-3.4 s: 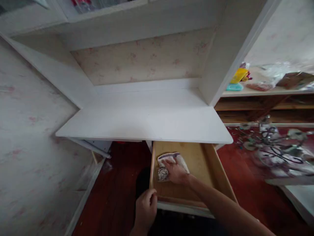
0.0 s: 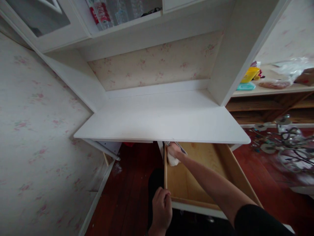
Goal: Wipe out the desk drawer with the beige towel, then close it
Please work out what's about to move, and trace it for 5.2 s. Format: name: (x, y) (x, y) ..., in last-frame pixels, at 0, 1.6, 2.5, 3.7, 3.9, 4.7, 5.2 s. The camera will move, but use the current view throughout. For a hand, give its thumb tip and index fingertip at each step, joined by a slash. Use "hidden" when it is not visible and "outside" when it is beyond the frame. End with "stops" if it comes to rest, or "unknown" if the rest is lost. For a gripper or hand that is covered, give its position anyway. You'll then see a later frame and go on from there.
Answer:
beige patterned towel: hidden (236, 196) (236, 174) (209, 150) (204, 148) (219, 172) (236, 199)
left hand: (167, 194)/(171, 197) (162, 188)/(162, 187) (166, 187)/(165, 187) (165, 189)/(167, 194) stops

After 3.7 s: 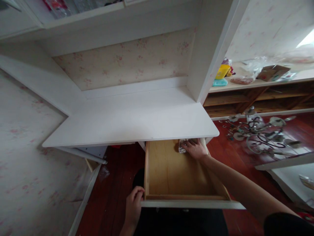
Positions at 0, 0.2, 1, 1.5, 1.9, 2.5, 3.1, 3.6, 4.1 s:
beige patterned towel: (185, 145) (182, 144) (192, 165) (203, 189) (157, 192) (229, 177) (229, 181) (217, 163) (194, 145)
wooden desk drawer with white front: (183, 173) (182, 173) (179, 172) (178, 172) (180, 171) (176, 169) (176, 150) (170, 144) (170, 144)
left hand: (142, 191)/(144, 194) (142, 191)/(144, 195) (142, 191)/(144, 193) (141, 191)/(144, 193) (138, 192)/(141, 189) (147, 203)/(146, 183) (149, 155)/(149, 144) (150, 142)/(151, 135) (129, 133)/(128, 128)

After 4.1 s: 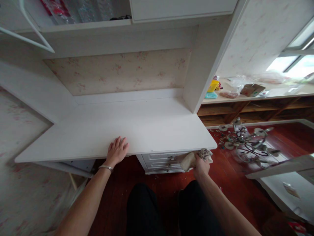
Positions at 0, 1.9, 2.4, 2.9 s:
beige patterned towel: (195, 159) (177, 164) (187, 159) (203, 119)
right hand: (196, 153)/(199, 150) (185, 156)/(184, 153) (193, 154)/(193, 149) (198, 121)/(200, 112)

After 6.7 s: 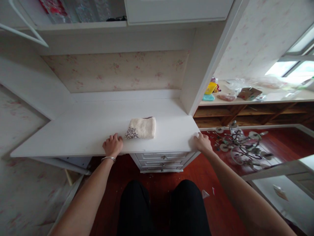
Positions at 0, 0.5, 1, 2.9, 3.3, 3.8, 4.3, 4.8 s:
wooden desk drawer with white front: (164, 157) (164, 157) (164, 157) (164, 157) (164, 157) (164, 157) (163, 156) (168, 169)

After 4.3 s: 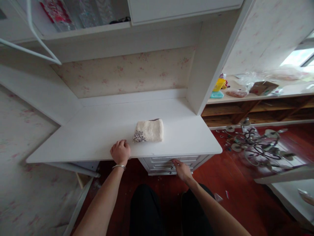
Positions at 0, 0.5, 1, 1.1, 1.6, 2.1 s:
beige patterned towel: (149, 131) (149, 131) (149, 131) (149, 131) (151, 130) (157, 136)
wooden desk drawer with white front: (172, 160) (179, 175) (185, 196) stops
left hand: (125, 144)/(126, 141) (126, 144)/(126, 141) (134, 149)/(135, 141) (139, 150)/(142, 142) (144, 140)/(151, 133) (159, 151)/(161, 145)
right hand: (175, 161)/(172, 161) (182, 196)/(178, 200) outside outside outside outside

